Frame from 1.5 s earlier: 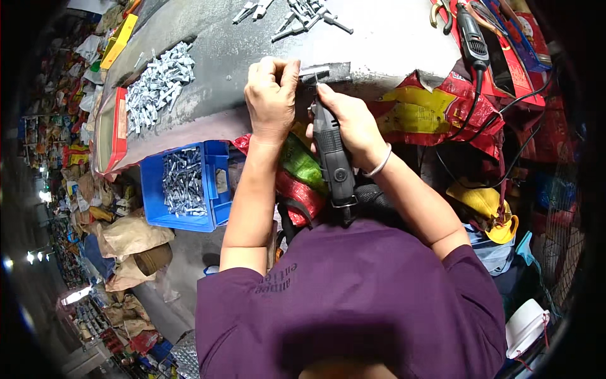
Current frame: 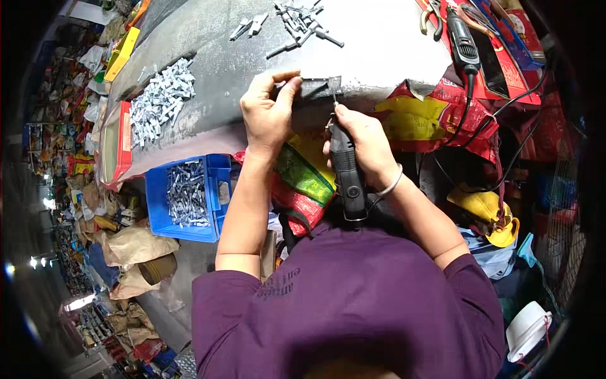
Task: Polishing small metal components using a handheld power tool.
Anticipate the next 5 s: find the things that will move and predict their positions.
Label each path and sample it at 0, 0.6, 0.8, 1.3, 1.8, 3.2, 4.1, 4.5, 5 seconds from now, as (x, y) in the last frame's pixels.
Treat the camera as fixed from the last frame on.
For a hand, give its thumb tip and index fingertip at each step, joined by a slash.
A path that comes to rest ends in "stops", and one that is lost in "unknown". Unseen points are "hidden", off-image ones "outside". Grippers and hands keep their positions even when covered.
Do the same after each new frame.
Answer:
black handheld rotary tool: (347, 169) (334, 167) (345, 167) (325, 167) (340, 166) (337, 162) (329, 166) (346, 166) (348, 172)
small grey metal pin: (309, 79) (314, 88) (311, 87) (307, 84) (300, 85) (211, 41) stops
small grey metal pin: (282, 49) (282, 49) (282, 49) (282, 49) (282, 49) (315, 87) (313, 86) (255, 64) hidden
left hand: (296, 81)/(295, 71) (299, 99)/(298, 90) (297, 97)/(297, 88) (292, 92)/(290, 92) (278, 87)/(277, 88) (296, 98)/(299, 88) (296, 104)/(300, 105) (244, 87)/(244, 81) (266, 25)/(260, 21)
right hand: (341, 107)/(333, 133) (324, 102)/(316, 129) (334, 104)/(326, 130) (312, 103)/(306, 131) (328, 102)/(322, 130) (328, 96)/(316, 122) (316, 102)/(308, 130) (334, 106)/(327, 131) (340, 116)/(333, 139)

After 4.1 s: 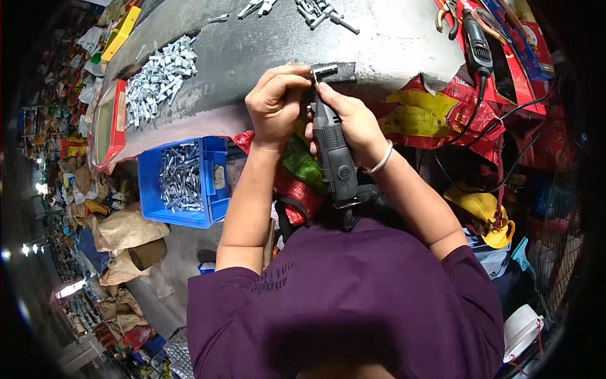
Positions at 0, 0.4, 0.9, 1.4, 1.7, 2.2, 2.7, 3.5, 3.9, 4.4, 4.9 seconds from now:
black handheld rotary tool: (335, 153) (352, 155) (354, 161) (353, 166) (352, 167) (352, 157) (339, 150) (325, 154) (342, 149) (343, 166) (343, 157)
small grey metal pin: (323, 70) (264, 43) hidden hidden hidden hidden hidden hidden hidden hidden hidden
small grey metal pin: hidden hidden hidden (299, 48) (297, 58) (321, 72) (325, 71) (317, 73) (316, 73) hidden hidden
small grey metal pin: hidden hidden hidden (313, 44) (313, 44) (313, 44) (313, 44) (313, 44) (313, 44) (310, 37) (313, 72)
left hand: (304, 87)/(309, 88) (251, 66)/(251, 60) (276, 7)/(270, 3) (291, 35)/(291, 35) (284, 55)/(280, 49) (311, 82)/(310, 70) (310, 86)/(315, 78) (299, 66)/(293, 75) (300, 67)/(294, 75) (314, 37)/(298, 35) (300, 76)/(292, 76)
right hand: (327, 86)/(315, 115) (344, 92)/(335, 117) (349, 103)/(339, 126) (347, 104)/(340, 129) (344, 106)/(337, 130) (344, 90)/(332, 118) (335, 82)/(320, 111) (320, 87)/(310, 115) (338, 85)/(327, 111) (338, 99)/(328, 126) (339, 92)/(327, 116)

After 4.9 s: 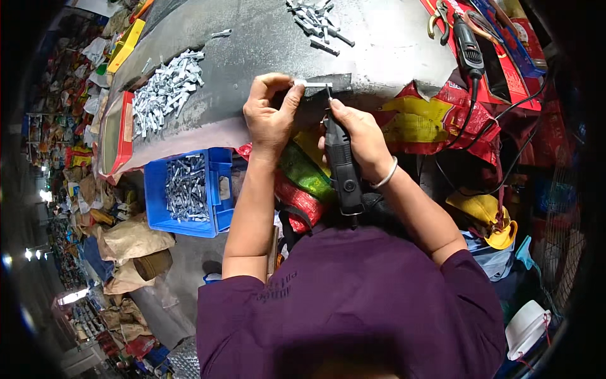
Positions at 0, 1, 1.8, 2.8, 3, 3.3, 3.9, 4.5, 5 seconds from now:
black handheld rotary tool: (343, 165) hidden (346, 170) (343, 162) (340, 159) (356, 157) (334, 162) (353, 165) (354, 168)
small grey metal pin: (312, 84) (318, 82) (278, 67) hidden hidden hidden hidden hidden hidden
small grey metal pin: (325, 47) (325, 47) (325, 47) (329, 84) (330, 82) (327, 88) (326, 83) hidden hidden
left hand: (299, 89)/(292, 89) (304, 86)/(302, 84) (269, 74)/(268, 73) (314, 93)/(316, 84) (315, 95)/(317, 85) (315, 94)/(317, 85) (310, 85)/(310, 83) (228, 38)/(224, 32) (304, 37)/(301, 31)

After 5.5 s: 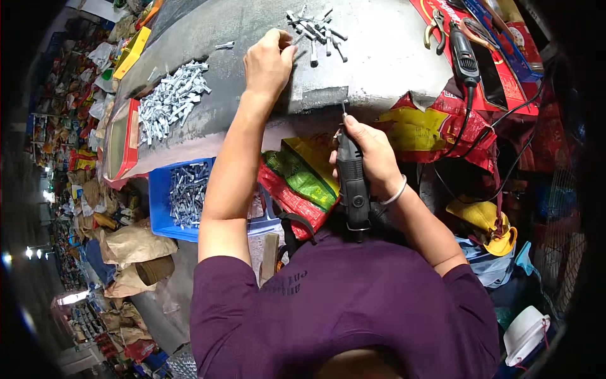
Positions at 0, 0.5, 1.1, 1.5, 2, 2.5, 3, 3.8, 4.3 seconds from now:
black handheld rotary tool: (353, 180) (347, 174) (347, 168) (345, 174) (337, 169) (348, 178) (349, 173) (348, 175) (333, 170)
small grey metal pin: (296, 40) (324, 95) (325, 95) (324, 90) (323, 93) hidden hidden hidden hidden
small grey metal pin: (313, 53) (313, 53) (313, 53) (313, 53) (313, 53) (313, 53) (327, 90) stops
left hand: (295, 50)/(289, 43) (311, 106)/(313, 99) (310, 106)/(313, 98) (310, 97)/(308, 92) (310, 96)/(308, 96) (303, 52)/(289, 50) (309, 99)/(311, 90) (307, 92)/(308, 89) (310, 94)/(307, 96)
right hand: (350, 117)/(341, 142) (340, 111)/(330, 136) (340, 107)/(328, 132) (337, 111)/(327, 137) (330, 106)/(321, 132) (342, 117)/(333, 140) (344, 111)/(333, 135) (342, 112)/(331, 137) (328, 106)/(317, 131)

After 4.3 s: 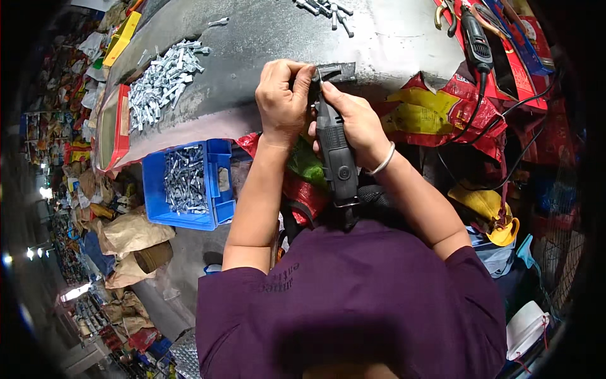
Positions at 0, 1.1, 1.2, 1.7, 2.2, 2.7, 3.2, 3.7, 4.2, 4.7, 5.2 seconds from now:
black handheld rotary tool: (336, 153) (364, 160) (359, 159) (338, 153) (354, 156) (355, 159) (356, 162) (360, 159) (343, 149) (357, 154) (333, 153)
small grey metal pin: hidden (310, 30) (311, 42) (332, 68) (326, 68) (329, 68) (200, 46) hidden hidden hidden hidden
small grey metal pin: hidden (310, 46) (310, 46) (310, 46) (310, 46) (310, 46) (310, 46) (321, 60) (329, 70) (323, 68) (322, 69)
left hand: (311, 71)/(307, 73) (302, 39)/(296, 31) (304, 58)/(301, 48) (311, 76)/(314, 68) (312, 70)/(311, 66) (312, 69)/(306, 71) (215, 47)/(212, 46) (306, 72)/(304, 64) (311, 86)/(316, 79) (308, 76)/(307, 72) (303, 74)/(301, 76)
right hand: (331, 84)/(318, 111) (362, 94)/(347, 119) unknown

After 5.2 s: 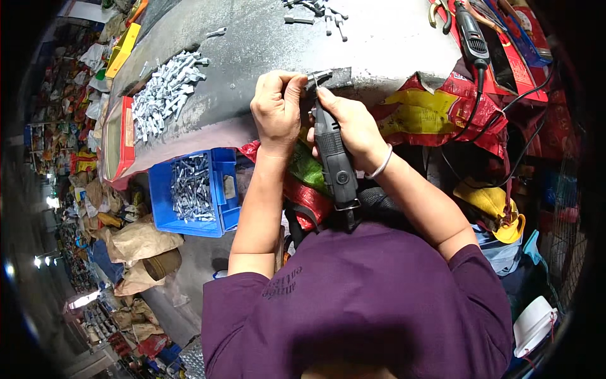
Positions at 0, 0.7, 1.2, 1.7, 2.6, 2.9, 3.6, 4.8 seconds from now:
black handheld rotary tool: (334, 157) (354, 161) (362, 158) (340, 156) (341, 163) (324, 159) (368, 150) (368, 170)
small grey metal pin: (299, 21) (299, 21) (304, 27) (315, 78) (309, 77) (310, 78) hidden hidden
small bunch of grey metal pins: (321, 9) (321, 9) (321, 9) (321, 9) (321, 9) (321, 9) (321, 9) (286, 48)
left hand: (302, 80)/(299, 82) (190, 67)/(174, 67) (294, 41)/(292, 32) (299, 96)/(305, 84) (295, 78)/(291, 80) (295, 78)/(289, 84) (261, 2)/outside (296, 64)/(289, 51)
right hand: (323, 90)/(314, 119) (342, 95)/(334, 123) (354, 96)/(344, 123) (328, 88)/(318, 121) (328, 95)/(321, 124) (312, 94)/(307, 123) (363, 86)/(353, 112) (366, 105)/(352, 128)

